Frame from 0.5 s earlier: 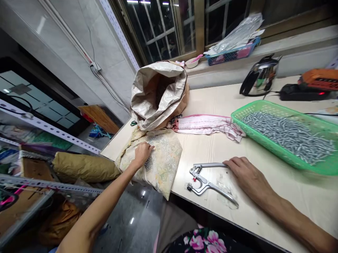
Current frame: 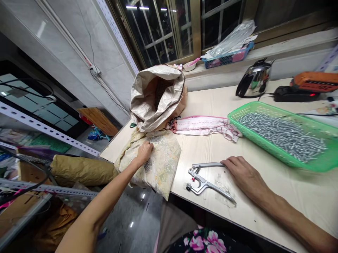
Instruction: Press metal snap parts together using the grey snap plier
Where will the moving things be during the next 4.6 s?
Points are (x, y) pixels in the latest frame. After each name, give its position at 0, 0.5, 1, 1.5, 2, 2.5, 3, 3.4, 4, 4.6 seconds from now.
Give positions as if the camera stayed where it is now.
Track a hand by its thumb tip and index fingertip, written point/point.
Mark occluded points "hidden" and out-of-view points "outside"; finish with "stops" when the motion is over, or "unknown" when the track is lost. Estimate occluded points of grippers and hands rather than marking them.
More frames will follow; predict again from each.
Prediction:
grey snap plier: (204, 180) (203, 180) (202, 177) (202, 177) (204, 179) (217, 179) (218, 175) (213, 172) (203, 175) (199, 172)
left hand: (152, 149)/(152, 150) (164, 156)/(163, 157) (195, 178)/(190, 182) (195, 181)/(188, 184) (194, 180)/(187, 184) (214, 190)/(220, 172) (219, 181)/(215, 174) (219, 193)/(217, 178) (194, 176)/(186, 177) (187, 169)/(183, 173)
right hand: (232, 168)/(223, 166) (231, 166)/(223, 166) (231, 165)/(225, 167) (224, 170)/(223, 165) (222, 197)/(222, 165) (223, 192)/(222, 168) (223, 181)/(226, 179) (231, 166)/(228, 163) (226, 157)/(226, 157) (224, 156)/(224, 156)

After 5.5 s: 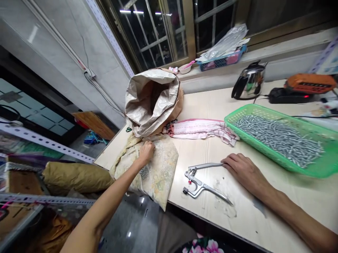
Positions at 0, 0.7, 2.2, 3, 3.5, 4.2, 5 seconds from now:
grey snap plier: (200, 183) (199, 181) (200, 181) (200, 182) (200, 183) (201, 184) (215, 185)
small metal pin: hidden (185, 176) (188, 185) (189, 187) (189, 188) (189, 188) hidden
left hand: (153, 148)/(154, 151) (182, 175)/(182, 177) (189, 183)/(185, 188) (192, 187)/(183, 190) (193, 188)/(184, 191) (191, 186)/(182, 192) (216, 191)/(212, 184)
right hand: (224, 164)/(222, 164) (223, 163)/(222, 164) (221, 195)/(216, 168) (221, 197)/(217, 175) (227, 172)/(222, 172) (220, 200)/(219, 173) (222, 193)/(222, 188)

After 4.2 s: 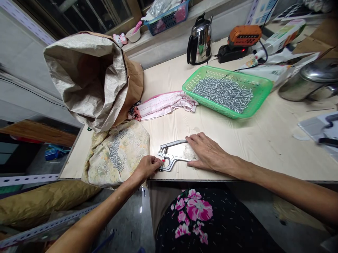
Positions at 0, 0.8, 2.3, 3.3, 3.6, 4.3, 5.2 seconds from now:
grey snap plier: (172, 156) (184, 152) (170, 153) (170, 156) stops
small metal pin: hidden hidden hidden hidden hidden (142, 157) (163, 165)
left hand: (165, 161)/(159, 169) (185, 157)/(181, 152) (168, 127)/(166, 123) (117, 151)/(118, 152) (115, 150)/(118, 152) (138, 155)/(140, 155) (162, 163)/(162, 167)
right hand: (189, 163)/(185, 140) (190, 156)/(189, 152) (183, 155)/(186, 155) (184, 157)/(188, 157) (184, 156)/(188, 157) (185, 154)/(188, 158) (185, 153)/(188, 158)

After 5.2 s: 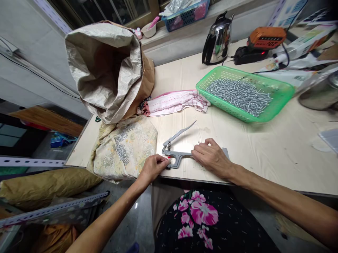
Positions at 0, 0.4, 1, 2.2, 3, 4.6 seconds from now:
left hand: (169, 160)/(168, 164) (170, 161)/(168, 165) (169, 160)/(167, 166) (196, 163)/(197, 153) (164, 161)/(162, 164) (127, 130)/(126, 130)
right hand: (195, 151)/(197, 157) (192, 153)/(196, 157) (193, 156)/(188, 137) (195, 142)/(195, 138) (189, 158)/(192, 157) (187, 155)/(189, 157)

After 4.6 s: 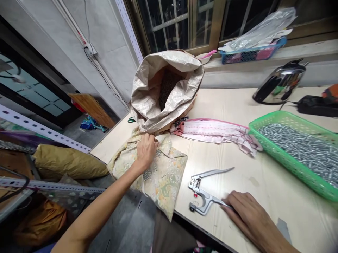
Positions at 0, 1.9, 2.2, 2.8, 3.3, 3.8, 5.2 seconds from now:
grey snap plier: (206, 195) (203, 198) (206, 194) (208, 195) (210, 196) (212, 196) (223, 198)
small metal pin: hidden hidden (191, 195) (193, 199) (195, 201) (197, 204) hidden
left hand: (157, 142)/(155, 141) (172, 163)/(175, 165) (187, 196)/(189, 197) (186, 193)/(187, 196) (201, 201)/(192, 200) (202, 205)/(194, 204) (219, 210)/(221, 187)
right hand: (226, 205)/(226, 208) (223, 222)/(220, 213) (226, 206)/(227, 210) (228, 205)/(230, 210) (234, 205)/(232, 213) (238, 206)/(234, 213) (235, 213)/(232, 197)

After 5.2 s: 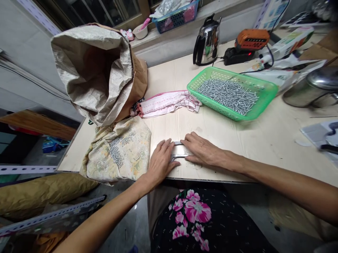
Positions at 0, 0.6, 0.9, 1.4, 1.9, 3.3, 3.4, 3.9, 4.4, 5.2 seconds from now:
grey snap plier: (178, 151) (180, 150) (168, 154) (167, 157) (170, 156) (164, 154) (165, 154) stops
small metal pin: hidden hidden hidden hidden hidden (150, 160) (152, 161) (159, 163) stops
left hand: (177, 161)/(175, 145) (181, 157)/(179, 151) (183, 166)/(185, 160) (162, 162)/(157, 165) (170, 123)/(172, 120) (152, 158)/(151, 159) (154, 158)/(152, 160) (160, 161)/(158, 164) (164, 163)/(161, 166) (163, 163)/(159, 168)
right hand: (187, 157)/(184, 148) (185, 155)/(186, 151) (185, 139)/(187, 139) (183, 135)/(182, 135) (182, 133)/(182, 135) (176, 159)/(180, 158) (179, 157)/(182, 161) (184, 156)/(185, 162) (183, 155)/(185, 157) (184, 157)/(180, 141)

